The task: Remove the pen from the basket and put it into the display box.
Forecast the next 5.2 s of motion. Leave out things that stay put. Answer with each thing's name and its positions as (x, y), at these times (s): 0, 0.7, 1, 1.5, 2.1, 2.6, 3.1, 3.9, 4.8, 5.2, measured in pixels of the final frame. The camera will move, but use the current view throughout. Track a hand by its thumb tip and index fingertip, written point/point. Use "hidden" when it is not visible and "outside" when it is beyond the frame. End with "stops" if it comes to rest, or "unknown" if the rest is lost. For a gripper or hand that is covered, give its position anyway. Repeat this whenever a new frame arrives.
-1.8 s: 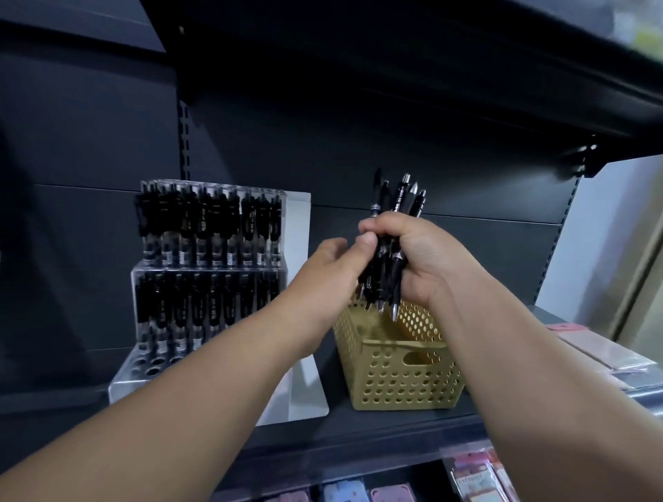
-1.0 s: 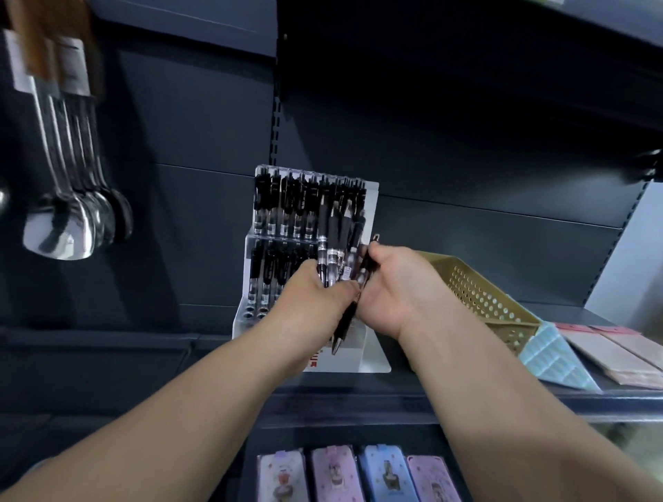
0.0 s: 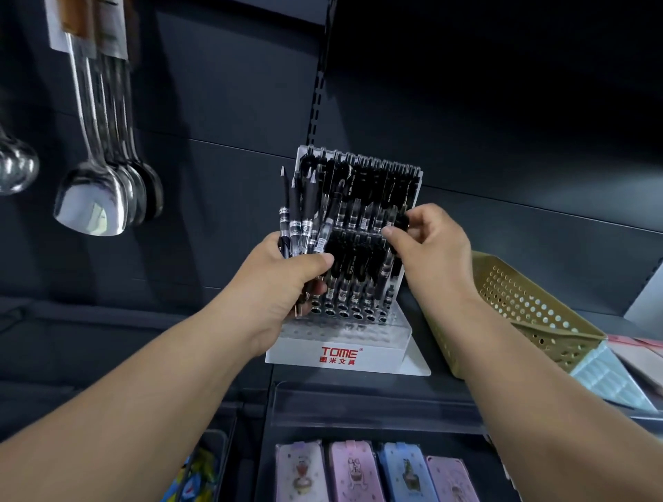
bunch of black pens: (305, 228) (315, 237) (320, 240) (347, 242) (329, 251) (331, 252) (326, 256) (234, 265) (229, 280) (250, 271)
black click pen: (390, 259) (386, 282) (385, 287) hidden hidden hidden hidden hidden hidden hidden
black click pen: hidden hidden hidden (384, 252) (432, 249) (406, 272) (397, 283) hidden hidden hidden
black click pen: hidden hidden hidden hidden hidden hidden hidden (335, 250) (292, 283) hidden
black click pen: hidden hidden hidden hidden hidden hidden hidden hidden (267, 270) (294, 266)
left hand: (329, 252)/(306, 234) (343, 266)/(313, 242) (353, 270)/(314, 245) (381, 288)/(368, 265) (357, 274)/(336, 262) (355, 278)/(339, 270) (350, 286)/(328, 264) (267, 291)/(254, 282) (257, 301)/(255, 292) (284, 297)/(278, 287)
right hand: (389, 221)/(402, 216) (384, 251)/(395, 245) (381, 263)/(393, 261) (372, 251)/(382, 263) (432, 241)/(471, 206) (404, 264)/(412, 252) (407, 270)/(416, 262) (335, 244)/(334, 251) (285, 276)/(298, 278) (282, 276)/(278, 279)

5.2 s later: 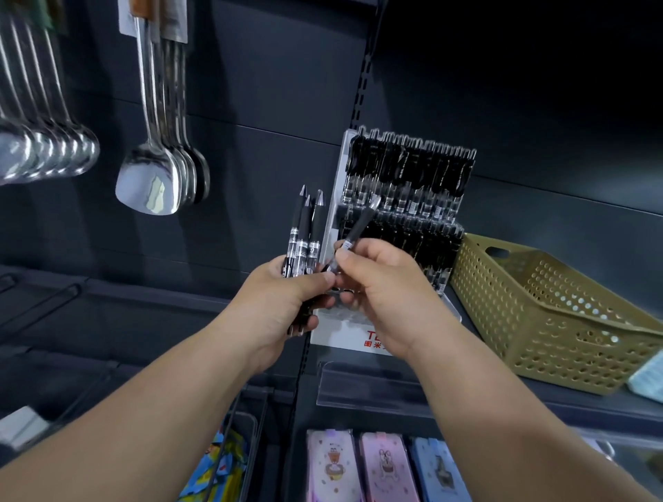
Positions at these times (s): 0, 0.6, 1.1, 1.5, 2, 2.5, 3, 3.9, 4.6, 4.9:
bunch of black pens: (305, 248) (306, 236) (298, 243) (296, 250) (300, 251) (325, 253) (325, 252) (302, 249) (310, 251) (325, 248)
black click pen: (348, 244) (367, 260) (379, 223) (362, 245) (353, 261) hidden hidden hidden hidden hidden
black click pen: hidden hidden hidden hidden hidden hidden (363, 267) (387, 249) (369, 264) hidden
left hand: (338, 275)/(331, 265) (339, 257)/(329, 253) (330, 259)/(319, 261) (328, 267)/(316, 268) (333, 271)/(322, 269) (357, 280)/(355, 271) (355, 271)/(359, 270) (328, 272)/(319, 275) (336, 270)/(328, 280) (342, 259)/(343, 275)
right hand: (335, 255)/(332, 258) (392, 247)/(385, 234) (374, 220)/(383, 208) (356, 243)/(366, 233) (348, 261)/(361, 256) (335, 252)/(335, 266) (371, 251)/(380, 238) (393, 234)/(394, 247) (365, 251)/(379, 271) (365, 265)/(349, 241)

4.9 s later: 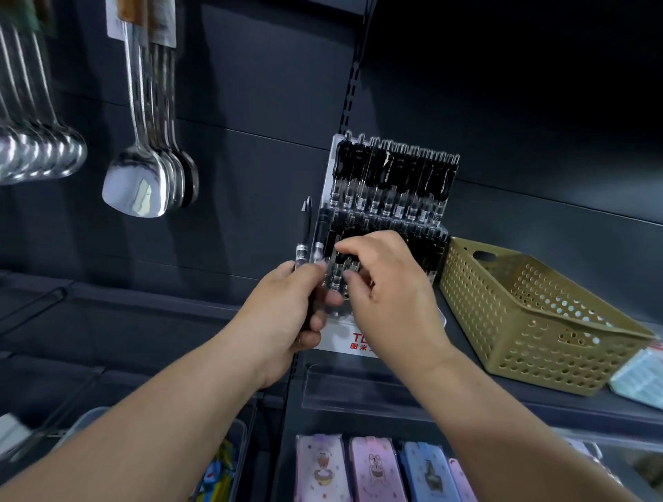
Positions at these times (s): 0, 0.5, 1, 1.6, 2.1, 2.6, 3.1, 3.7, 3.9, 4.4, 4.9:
bunch of black pens: (310, 250) (327, 254) (306, 253) (308, 260) (320, 260) hidden hidden hidden hidden hidden hidden
black click pen: hidden (370, 256) (393, 240) (368, 268) hidden hidden hidden hidden hidden hidden hidden
black click pen: hidden hidden hidden hidden hidden (360, 269) (410, 241) (382, 275) (380, 277) hidden hidden
black click pen: hidden hidden hidden hidden hidden (338, 241) (326, 243) (333, 249) (335, 255) (396, 252) (457, 220)
left hand: (327, 261)/(327, 277) (356, 266)/(359, 275) (332, 257)/(311, 266) (310, 266)/(308, 285) (318, 277)/(321, 285) (341, 254)/(361, 270) (326, 260)/(348, 271) (330, 266)/(350, 268) (333, 271)/(351, 272) (378, 279)/(394, 287) (349, 270)/(356, 268)
right hand: (349, 268)/(333, 244) (374, 235)/(378, 229) (391, 221)/(408, 214) (362, 252)/(379, 257) (366, 255)/(370, 249) (378, 250)/(371, 250) (401, 243)/(411, 235) (374, 276)/(389, 273) (368, 276)/(387, 276) (391, 286)/(375, 266) (442, 222)/(446, 227)

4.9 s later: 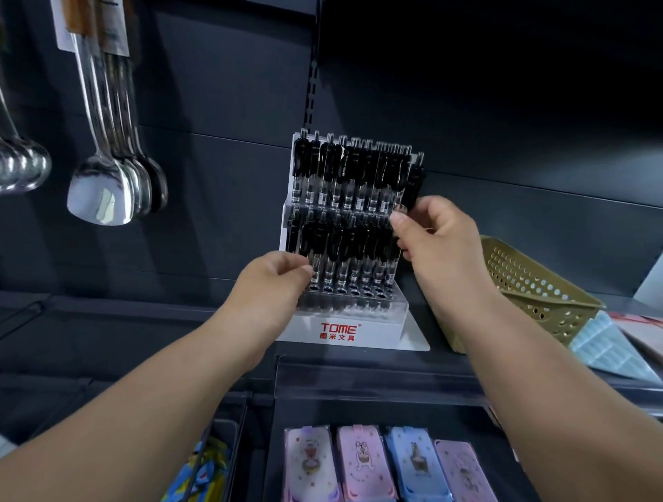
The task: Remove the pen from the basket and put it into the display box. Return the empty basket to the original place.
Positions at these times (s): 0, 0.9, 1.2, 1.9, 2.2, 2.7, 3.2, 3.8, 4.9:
olive perforated plastic basket: (524, 296) (524, 296) (524, 296) (524, 296) (524, 296) (524, 296) (485, 291) (482, 286) (488, 266)
black click pen: (405, 207) (364, 258) (357, 263) hidden hidden hidden hidden hidden hidden
left hand: (308, 262)/(316, 259) (300, 280)/(299, 268) (299, 281)/(298, 270) (296, 263)/(291, 261) (324, 247)/(317, 189) (341, 245)/(326, 181) (414, 268)/(403, 255) (455, 274)/(440, 259) (423, 85)/(322, 75)
right hand: (392, 211)/(395, 215) (349, 258)/(365, 257) (345, 263)/(363, 271) (367, 252)/(371, 263) (380, 238)/(381, 201) (412, 237)/(413, 203) (521, 284)/(520, 288) (525, 291)/(512, 303) outside

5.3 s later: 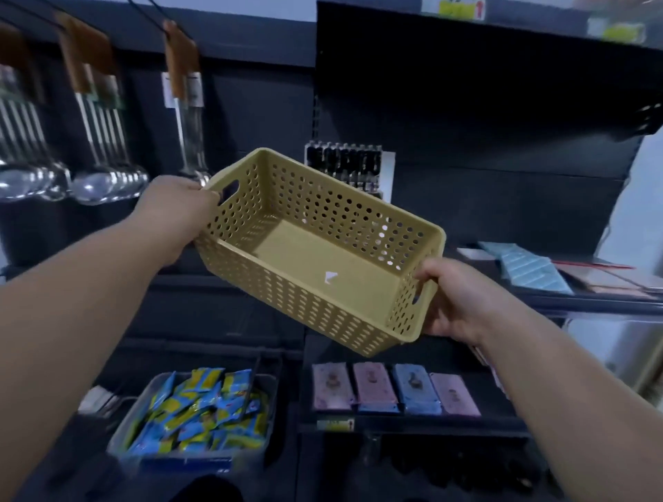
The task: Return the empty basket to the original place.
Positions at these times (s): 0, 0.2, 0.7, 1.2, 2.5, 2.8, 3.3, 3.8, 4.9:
olive perforated plastic basket: (321, 252) (257, 263) (126, 296) (104, 281) outside outside hidden outside outside
left hand: (218, 196)/(220, 205) (145, 206)/(148, 221) outside outside unknown
right hand: (413, 281)/(395, 273) (347, 278)/(334, 276) (216, 295)/(213, 293) (179, 273)/(176, 270) outside outside outside outside outside

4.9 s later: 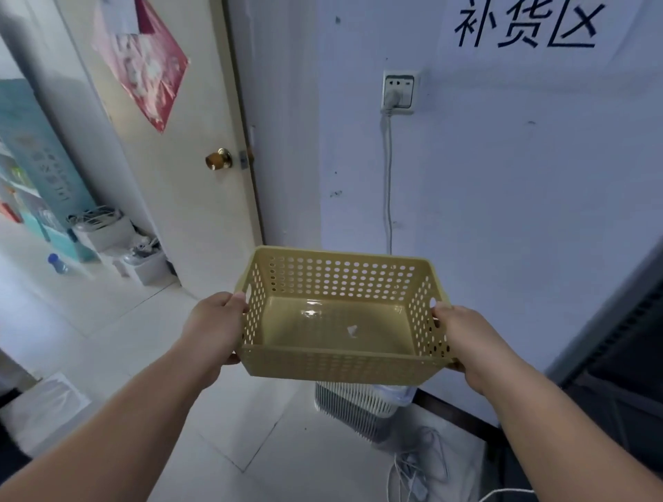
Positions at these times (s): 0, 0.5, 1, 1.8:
olive perforated plastic basket: (344, 316) (346, 264) (360, 270) (366, 305)
left hand: (241, 291)/(255, 309) (280, 243)/(289, 248) (315, 248)/(320, 251) (330, 287)/(333, 290)
right hand: (436, 298)/(425, 315) (423, 267)/(413, 278) (419, 287)/(410, 292) (410, 323)/(403, 325)

